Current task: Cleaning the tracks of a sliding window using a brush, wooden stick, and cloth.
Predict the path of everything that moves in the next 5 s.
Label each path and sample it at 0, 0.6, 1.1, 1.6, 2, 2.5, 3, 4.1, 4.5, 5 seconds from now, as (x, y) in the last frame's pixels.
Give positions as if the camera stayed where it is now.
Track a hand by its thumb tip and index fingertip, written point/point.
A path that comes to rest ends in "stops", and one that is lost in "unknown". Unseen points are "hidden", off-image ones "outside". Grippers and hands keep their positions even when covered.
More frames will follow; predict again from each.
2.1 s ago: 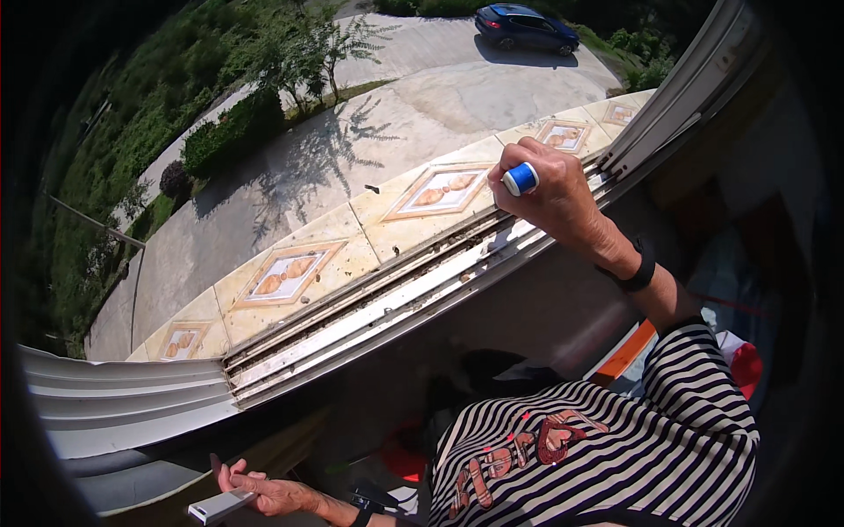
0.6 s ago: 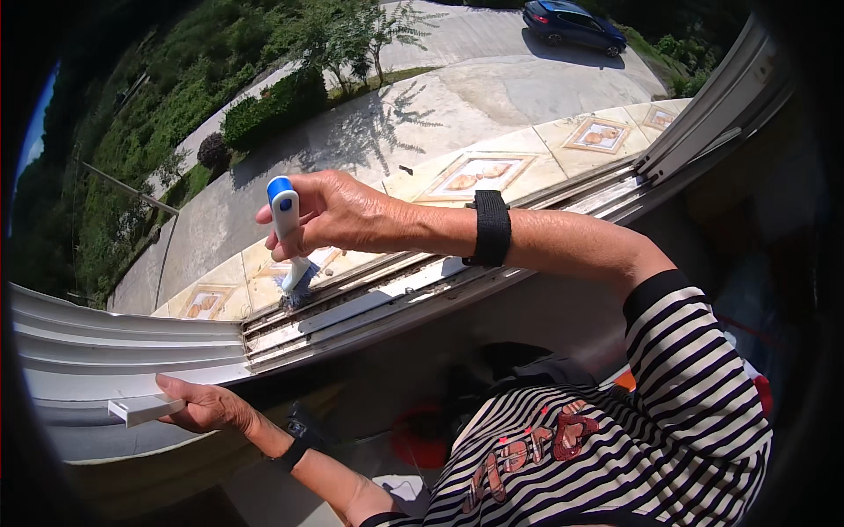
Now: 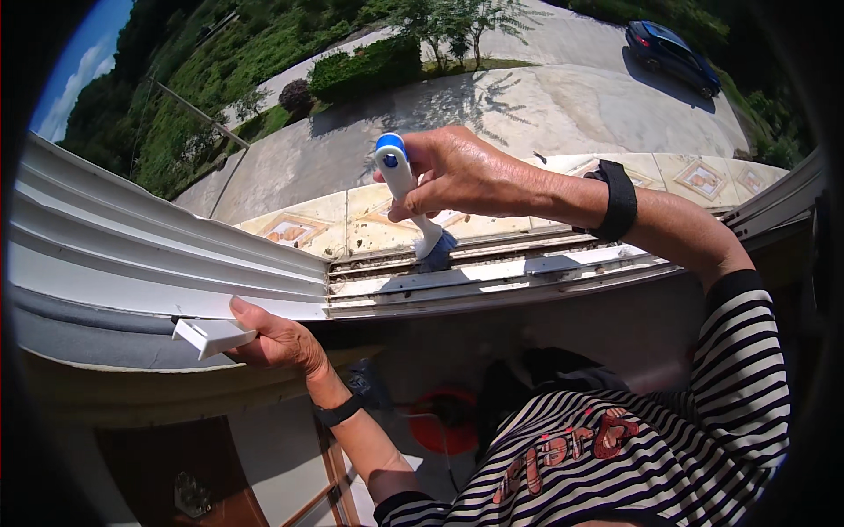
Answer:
white brush with blue-tipped handle: (413, 200) (355, 206) (462, 182) (409, 120) (322, 131) (351, 178) (730, 177) (534, 209) (495, 147) (760, 217)
flat white crevice brush: (215, 336) (229, 349) (221, 354) (222, 341) (237, 351) (219, 378) hidden (197, 349) (197, 332) (190, 336)
left hand: (235, 303)/(225, 300) (236, 305)/(225, 305) (236, 311)/(225, 308) (241, 301)/(228, 300) (236, 311)/(226, 310) (222, 325)/(205, 324) (214, 323)/(189, 333) (222, 308)/(212, 304) (221, 295)/(214, 294) (218, 316)/(196, 328)
right hand: (397, 215)/(388, 182) (345, 222)/(346, 199) (455, 198)/(428, 171) (396, 144)/(385, 118) (316, 147)/(312, 130) (336, 177)/(330, 169) (732, 156)/(722, 165) (511, 235)/(502, 228) (460, 170)/(445, 157) (753, 219)/(748, 200)

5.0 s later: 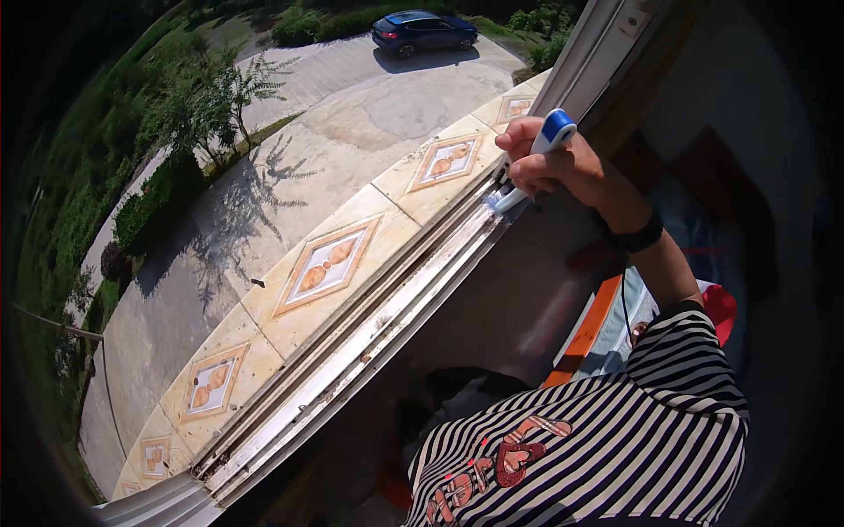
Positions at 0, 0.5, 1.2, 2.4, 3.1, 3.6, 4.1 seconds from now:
white brush with blue-tipped handle: (533, 158) (454, 214) (202, 432) (158, 419) (225, 326) (561, 195) (411, 347)
right hand: (521, 170)/(506, 150) (443, 237)/(439, 218) (183, 453)/(179, 435) (150, 453)/(151, 431) (198, 369)/(200, 330) (566, 191)/(555, 173) (409, 360)/(433, 333)

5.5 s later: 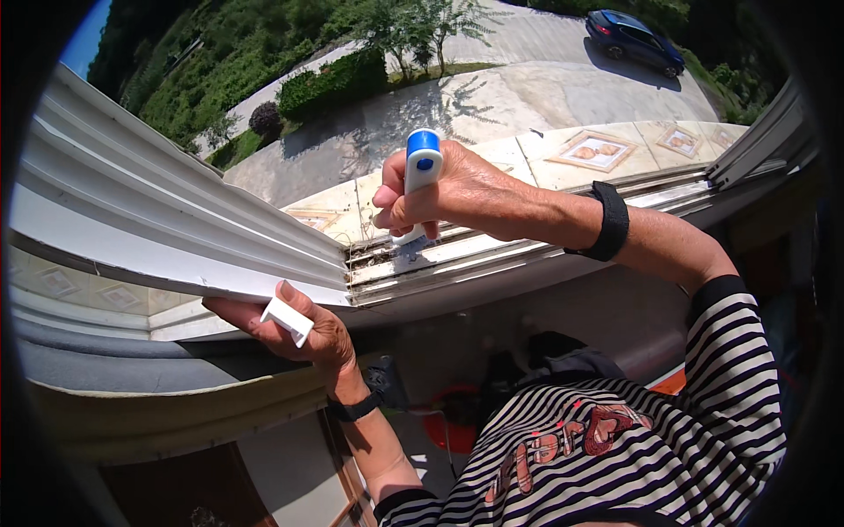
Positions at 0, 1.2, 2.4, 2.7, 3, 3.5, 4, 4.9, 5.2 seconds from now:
white brush with blue-tipped handle: (418, 192) (489, 129) (349, 130) (417, 68) (487, 68) (688, 128) (571, 219) (708, 363) (711, 349)
flat white crevice brush: (286, 320) (280, 325) (292, 382) (284, 386) (259, 371) hidden hidden (673, 317) (694, 329)
left hand: (272, 289)/(257, 285) (277, 293)/(267, 292) (269, 317)/(209, 343) (269, 328)/(219, 343) (266, 318)/(240, 334) (294, 305)/(273, 300) (443, 258)/(431, 237) (664, 358)/(669, 344) (677, 354)/(682, 350)
right hand: (390, 220)/(397, 212) (471, 158)/(465, 137) (326, 147)/(330, 144) (397, 80)/(404, 74) (470, 80)/(468, 80) (671, 114)/(688, 127) (543, 250)/(554, 232) (714, 360)/(702, 349) (731, 359)/(723, 349)

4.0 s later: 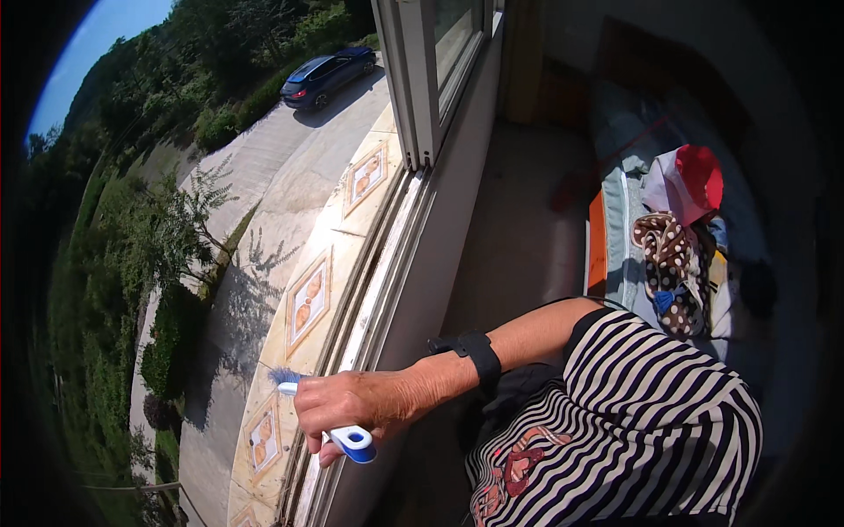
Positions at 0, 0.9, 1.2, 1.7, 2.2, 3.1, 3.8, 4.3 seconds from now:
white brush with blue-tipped handle: (327, 422) (582, 283) (577, 246) (532, 163) (569, 140) (586, 162) (607, 157) (508, 314)
flat white crevice brush: hidden (511, 304) (547, 258) (525, 165) (565, 136) (583, 159) (602, 166) (532, 327)
wooden stick: hidden hidden hidden hidden hidden hidden (640, 182) (546, 273)
left hand: (318, 490)/(299, 486) (546, 324)/(538, 308) (558, 290)/(558, 280) (532, 195)/(531, 190) (576, 163)/(567, 157) (598, 178)/(585, 173) (630, 182)/(616, 175) (541, 279)/(533, 283)
right hand: (332, 467)/(328, 443) (581, 285)/(561, 290) (599, 238)/(586, 237) (641, 231)/(637, 231) (673, 202)/(674, 201) (688, 184)/(687, 188) (628, 164)/(626, 163) (563, 267)/(546, 257)

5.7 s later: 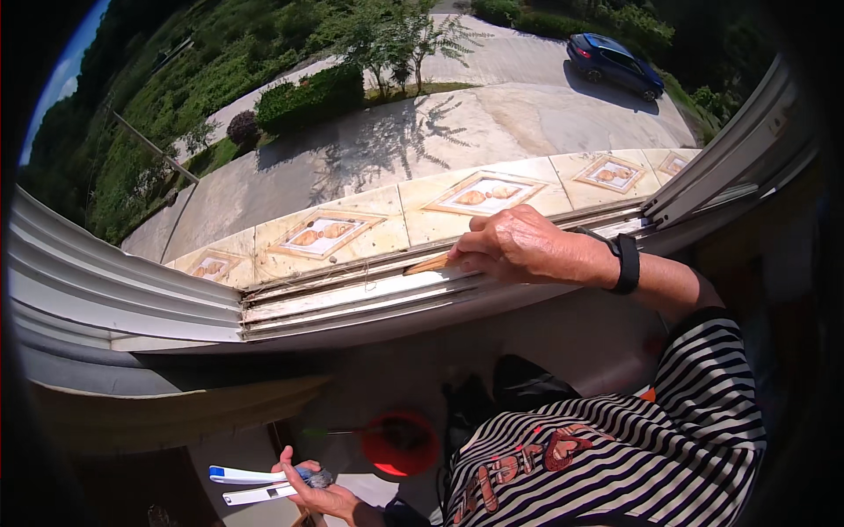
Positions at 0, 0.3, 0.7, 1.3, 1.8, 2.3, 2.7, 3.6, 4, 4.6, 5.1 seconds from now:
white brush with blue-tipped handle: (261, 476) (270, 498) (285, 517) outside (197, 400) (193, 348) (210, 347) (218, 356) (219, 353) (240, 356) (243, 357)
flat white crevice brush: (269, 493) (278, 513) outside outside (209, 424) (197, 373) (200, 367) (198, 373) stops
wooden stick: (433, 263) (340, 283) (273, 297) (299, 246) (283, 285) (300, 247) (297, 296) (301, 295) (288, 192) (289, 286) (293, 231)
left hand: (284, 468)/(283, 464) (286, 487)/(286, 485) (303, 507)/(305, 500) (318, 514)/(322, 505) (229, 387)/(220, 380) (230, 348)/(221, 339) stops
right hand: (471, 270)/(468, 260) (367, 285)/(372, 272) (300, 295)/(305, 290) (324, 238)/(325, 229) (303, 285)/(311, 272) (324, 243)/(330, 236) (319, 300)/(322, 288) (326, 299)/(332, 284) (309, 223)/(316, 213) (309, 289)/(321, 278) (319, 241)/(326, 231)

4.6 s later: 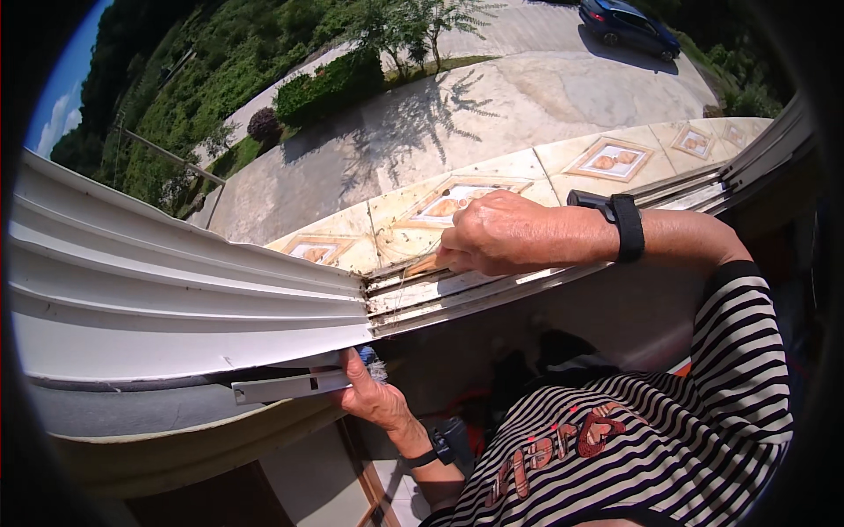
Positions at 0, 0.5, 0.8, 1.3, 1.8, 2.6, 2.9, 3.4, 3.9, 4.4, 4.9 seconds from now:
white brush with blue-tipped handle: (361, 356) (364, 355) (363, 358) (362, 356) (363, 356) (333, 362) (361, 357) stops
wooden stick: (426, 265) (433, 201) (490, 243) (410, 173) (400, 286) (437, 265) (455, 280) (392, 283) (554, 261) (447, 299) (400, 257)
right hand: (455, 264)/(462, 252) (475, 209)/(467, 199) (527, 240)/(517, 226) (444, 214)/(439, 205) (434, 289)/(431, 278) (473, 264)/(464, 248) (498, 277)/(490, 261) (428, 277)/(428, 269) (603, 259)/(591, 245) (500, 300)/(492, 289) (451, 275)/(449, 264)

